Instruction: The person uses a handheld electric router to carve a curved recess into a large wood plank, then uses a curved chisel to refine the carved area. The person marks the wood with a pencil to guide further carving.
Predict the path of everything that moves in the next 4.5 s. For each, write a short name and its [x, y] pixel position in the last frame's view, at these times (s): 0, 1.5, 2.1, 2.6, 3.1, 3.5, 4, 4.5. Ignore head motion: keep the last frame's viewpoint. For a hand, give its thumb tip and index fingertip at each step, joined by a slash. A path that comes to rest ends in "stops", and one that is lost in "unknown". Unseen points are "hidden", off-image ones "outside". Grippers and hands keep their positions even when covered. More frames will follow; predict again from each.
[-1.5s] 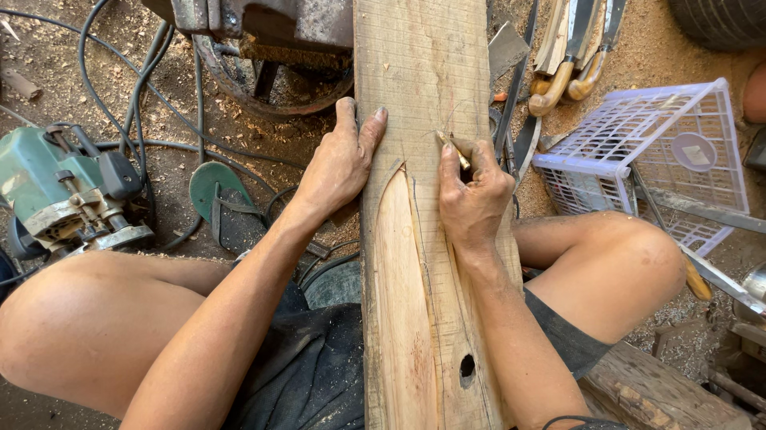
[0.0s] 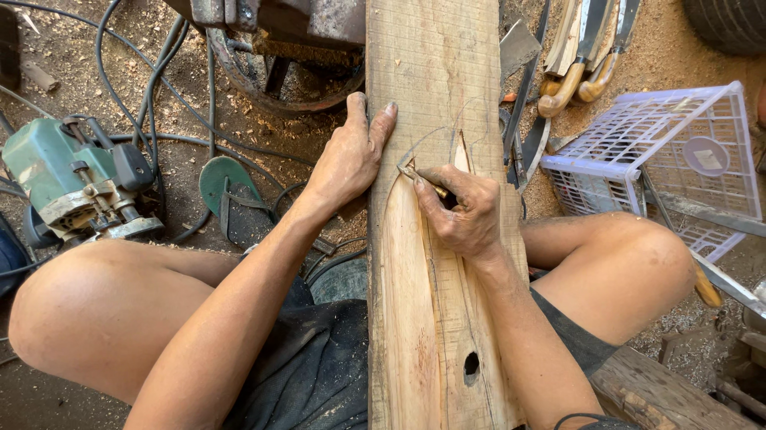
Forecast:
short gold pencil: [423, 182] [452, 195] [452, 202] [458, 214] [452, 196] [457, 196] [463, 195] [477, 145]
right hand: [423, 177]/[424, 180] [447, 195]/[445, 192] [446, 198]/[447, 199] [453, 207]/[449, 209] [446, 197]/[447, 191] [450, 195]/[450, 191] [459, 191]/[457, 189] [472, 144]/[470, 145]

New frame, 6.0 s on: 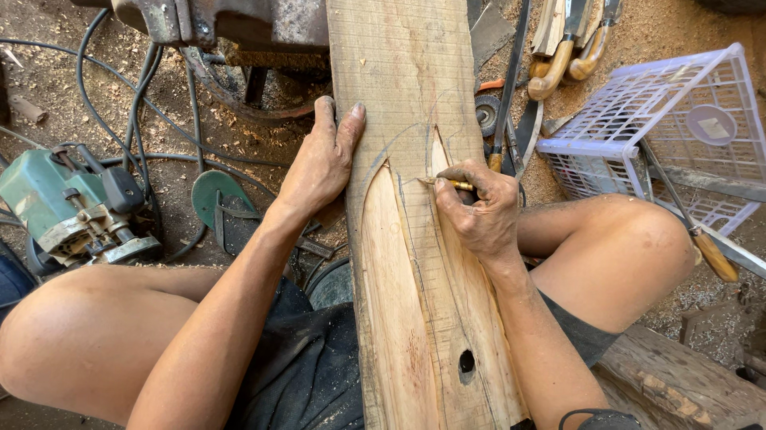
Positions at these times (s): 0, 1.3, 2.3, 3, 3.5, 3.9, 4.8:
short gold pencil: [446, 183] [446, 134] [452, 187] [440, 192] [432, 195] [436, 198] [436, 200]
right hand: [441, 181]/[443, 181] [445, 131]/[443, 135] [449, 186]/[447, 188] [436, 188]/[435, 189] [430, 193]/[428, 190] stops

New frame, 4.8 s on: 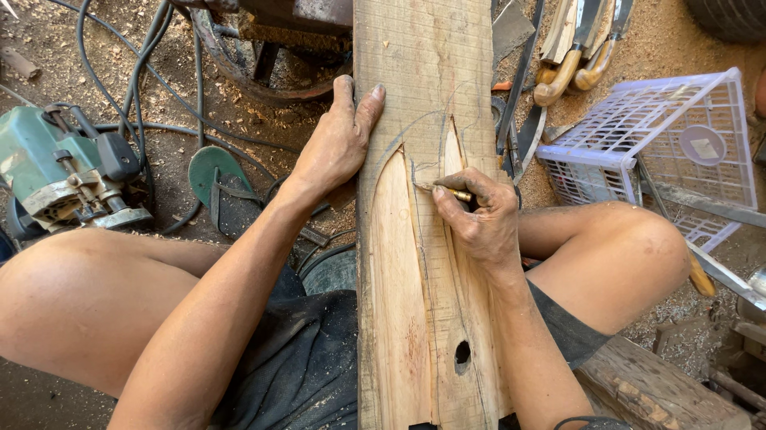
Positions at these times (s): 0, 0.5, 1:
short gold pencil: [445, 191] [448, 187] [524, 192]
left hand: [378, 89]/[355, 82] [377, 89]/[354, 80] [359, 96]/[366, 94]
right hand: [438, 185]/[435, 183] [443, 193]/[443, 195] [534, 183]/[526, 166]

